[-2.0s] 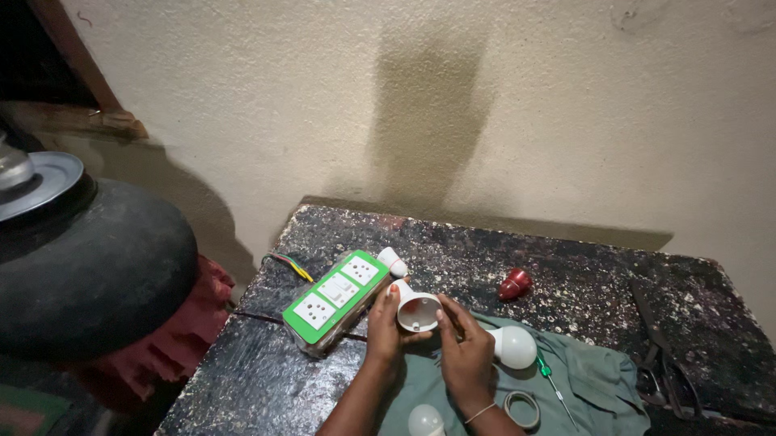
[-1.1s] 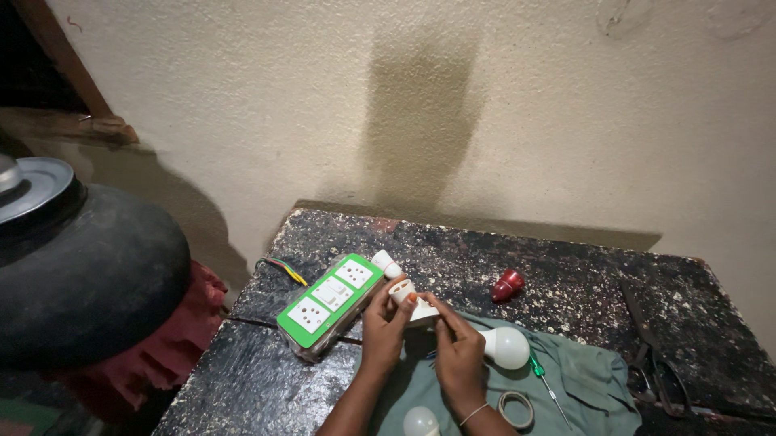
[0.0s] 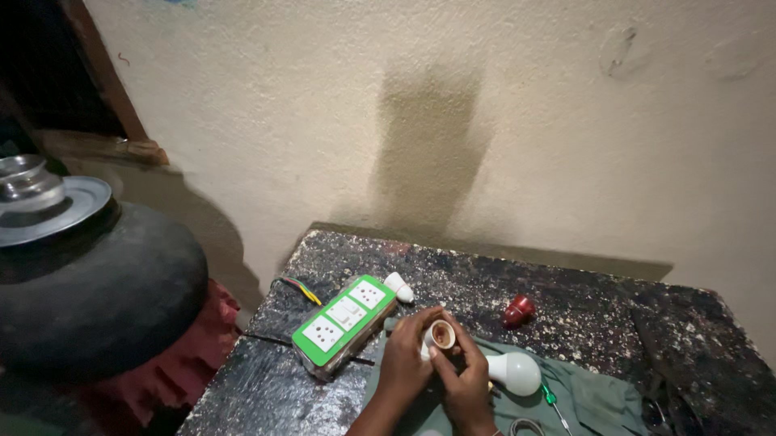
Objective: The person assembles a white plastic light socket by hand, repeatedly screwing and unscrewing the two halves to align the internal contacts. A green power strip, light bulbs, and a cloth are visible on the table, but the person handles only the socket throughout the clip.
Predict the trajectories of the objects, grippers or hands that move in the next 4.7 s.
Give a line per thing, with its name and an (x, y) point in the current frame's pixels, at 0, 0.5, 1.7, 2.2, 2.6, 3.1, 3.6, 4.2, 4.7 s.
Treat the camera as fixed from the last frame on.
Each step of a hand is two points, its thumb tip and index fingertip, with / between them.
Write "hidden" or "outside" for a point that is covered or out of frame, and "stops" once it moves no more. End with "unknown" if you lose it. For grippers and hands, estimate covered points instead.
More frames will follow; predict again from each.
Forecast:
white plastic light socket with round base: (439, 338) (441, 328) (418, 336) (420, 339) (423, 340) (428, 344) (428, 343) (422, 340) (421, 337)
large white LED bulb: (514, 372) (514, 372) (481, 370) (476, 362) (472, 356) (544, 321) (566, 334) (555, 343) (555, 343)
small yellow plug: hidden hidden (466, 384) (466, 384) (466, 384) (466, 384) (466, 384) (495, 366) (482, 334)
left hand: (437, 346)/(437, 309) (443, 346)/(423, 300) (408, 318)/(415, 311) (409, 320)/(414, 311) (411, 320)/(417, 312) (416, 324)/(422, 315) (415, 323)/(421, 315) (409, 322)/(415, 314) (407, 318)/(413, 311)
right hand: (434, 351)/(444, 317) (435, 342)/(453, 320) (469, 399)/(472, 351) (458, 402)/(454, 358) (474, 393)/(463, 376) (535, 342)/(524, 332) (527, 344)/(515, 334) (501, 371)/(484, 362) (486, 345)/(481, 322)

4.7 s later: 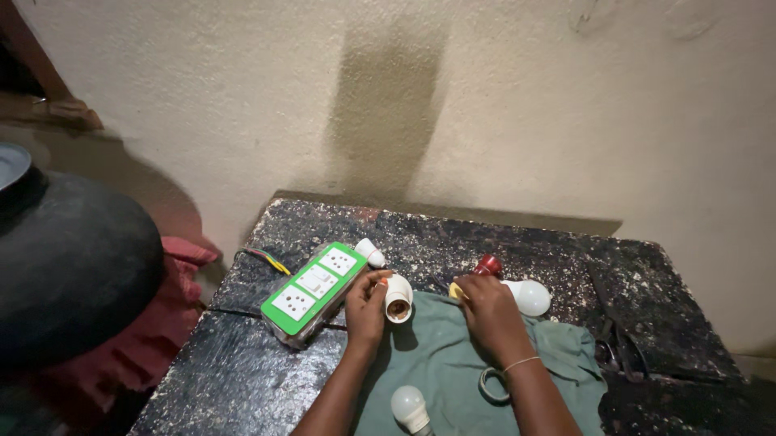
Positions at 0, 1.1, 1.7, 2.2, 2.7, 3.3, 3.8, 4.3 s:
white plastic light socket with round base: (398, 298) (387, 294) (401, 302) (399, 302) (394, 297) (368, 289) (372, 289) (379, 294)
small frosted white bulb: (410, 409) (441, 293) (437, 296) (437, 296) (437, 296) (437, 296) (437, 296) (422, 292)
green-handled screwdriver: (509, 339) (509, 339) (496, 324) (492, 352) (640, 388) (631, 392) stops
grey tape roll: (493, 385) (493, 385) (493, 385) (494, 391) (648, 418) (639, 428) stops
grey-green cloth: (467, 367) (467, 367) (467, 367) (467, 367) (467, 367) (485, 374) (483, 387) (469, 393)
left hand: (384, 281)/(390, 273) (368, 280)/(373, 273) (388, 283)/(395, 277) (386, 284)/(393, 277) (379, 282)/(386, 275) (347, 274)/(353, 264) (352, 274)/(358, 265) (360, 276)/(364, 268)
right hand: (462, 301)/(457, 280) (436, 306)/(451, 285) (484, 332)/(499, 319) (484, 394)/(493, 364) (624, 412)/(647, 403) (409, 363)/(417, 343) (452, 429)/(462, 424) (422, 309)/(424, 284)

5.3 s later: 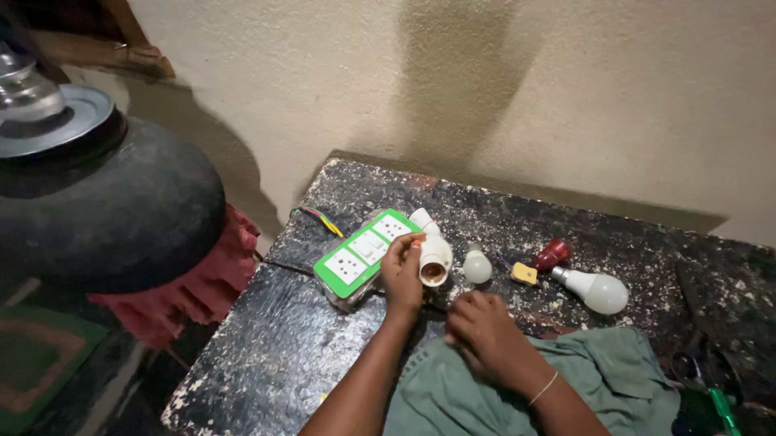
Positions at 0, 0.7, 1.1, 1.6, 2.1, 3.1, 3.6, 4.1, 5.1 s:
white plastic light socket with round base: (435, 260) (441, 253) (445, 249) (447, 255) (451, 262) (450, 264) (447, 261) (453, 265) (457, 266)
grey-green cloth: (527, 394) (543, 340) (496, 327) (486, 321) (482, 315) (476, 321) (480, 326) (477, 316) (486, 319)
left hand: (416, 243)/(422, 236) (424, 244)/(432, 234) (426, 247)/(434, 230) (430, 246)/(439, 231) (437, 248)/(448, 239) (435, 250)/(446, 238) (430, 251)/(442, 237) (439, 253)/(450, 242) (443, 252)/(456, 243)
right hand: (448, 341)/(451, 327) (464, 334)/(490, 335) (516, 282)/(513, 298) (502, 316)/(519, 326) (498, 287)/(498, 269) (478, 290)/(477, 279) (480, 289)/(479, 276) (483, 284)/(481, 271) (485, 283)/(493, 263)

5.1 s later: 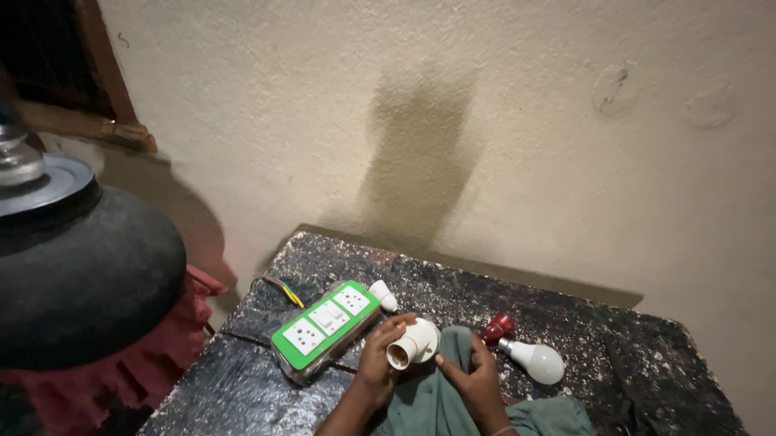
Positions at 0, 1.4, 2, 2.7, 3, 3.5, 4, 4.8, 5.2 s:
grey-green cloth: (440, 397) (421, 427) (428, 431) (433, 431) (431, 435) (431, 431) (432, 428) (430, 425) (436, 418)
left hand: (400, 328)/(413, 320) (384, 326)/(415, 329) (409, 340)/(404, 306) (425, 346)/(427, 340) (425, 348)/(430, 340) (424, 346)/(431, 338) (425, 342)/(431, 337) (419, 339)/(429, 340) (414, 334)/(426, 335)
right hand: (439, 360)/(446, 340) (413, 398)/(420, 385) (413, 391)/(427, 368) (436, 376)/(449, 351) (434, 380)/(440, 361) (433, 380)/(440, 361) (436, 375)/(441, 354) (434, 379)/(445, 357) (447, 368)/(457, 349)

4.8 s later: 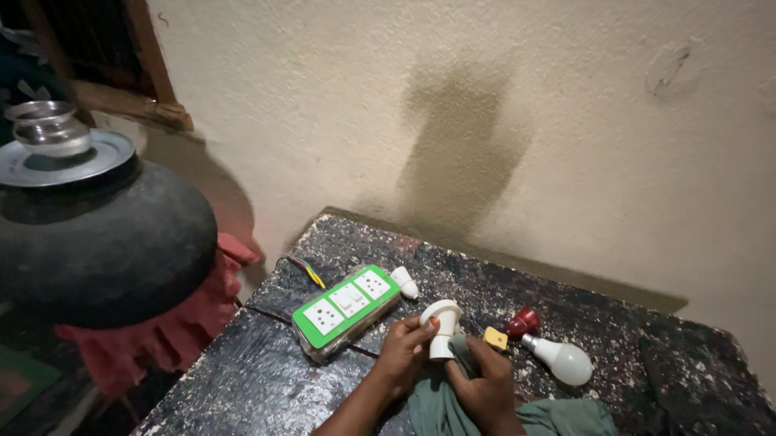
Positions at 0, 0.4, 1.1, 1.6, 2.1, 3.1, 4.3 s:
white plastic light socket with round base: (441, 327) (441, 329) (448, 335) (419, 342) (424, 349) (420, 346) (427, 356)
grey-green cloth: (444, 407) (450, 401) (459, 395) (436, 405) (436, 413) (442, 422) (435, 421)
left hand: (437, 321)/(447, 323) (432, 316)/(445, 318) (439, 320)/(449, 317) (415, 302)/(430, 313) (423, 319)/(437, 323) (417, 318)/(426, 322) (428, 323)/(441, 325)
right hand: (450, 362)/(463, 341) (464, 352)/(476, 334) (479, 341)/(468, 329) (450, 376)/(448, 352) (450, 372)/(452, 346) (443, 383)/(433, 364) (444, 375)/(435, 346)

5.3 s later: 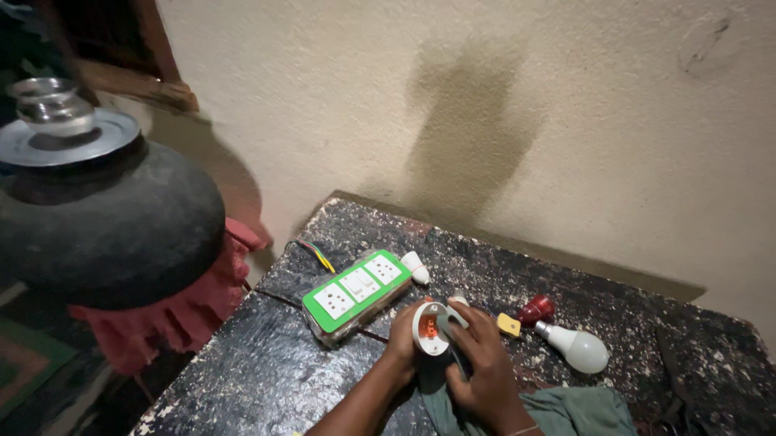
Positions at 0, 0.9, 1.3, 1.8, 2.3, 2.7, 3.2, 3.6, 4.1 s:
left hand: (423, 302)/(434, 302) (407, 291)/(439, 305) (414, 299)/(442, 321) (407, 298)/(432, 306) (417, 294)/(441, 311) (429, 304)/(448, 318) (438, 313)/(452, 324) (434, 316)/(449, 329) (433, 312)/(446, 323)
right hand: (454, 365)/(448, 326) (452, 354)/(450, 340) (450, 364)/(446, 350) (435, 368)/(433, 354) (453, 357)/(457, 334) (454, 360)/(450, 332) (465, 349)/(461, 327) (484, 349)/(480, 328) (456, 354)/(451, 326)

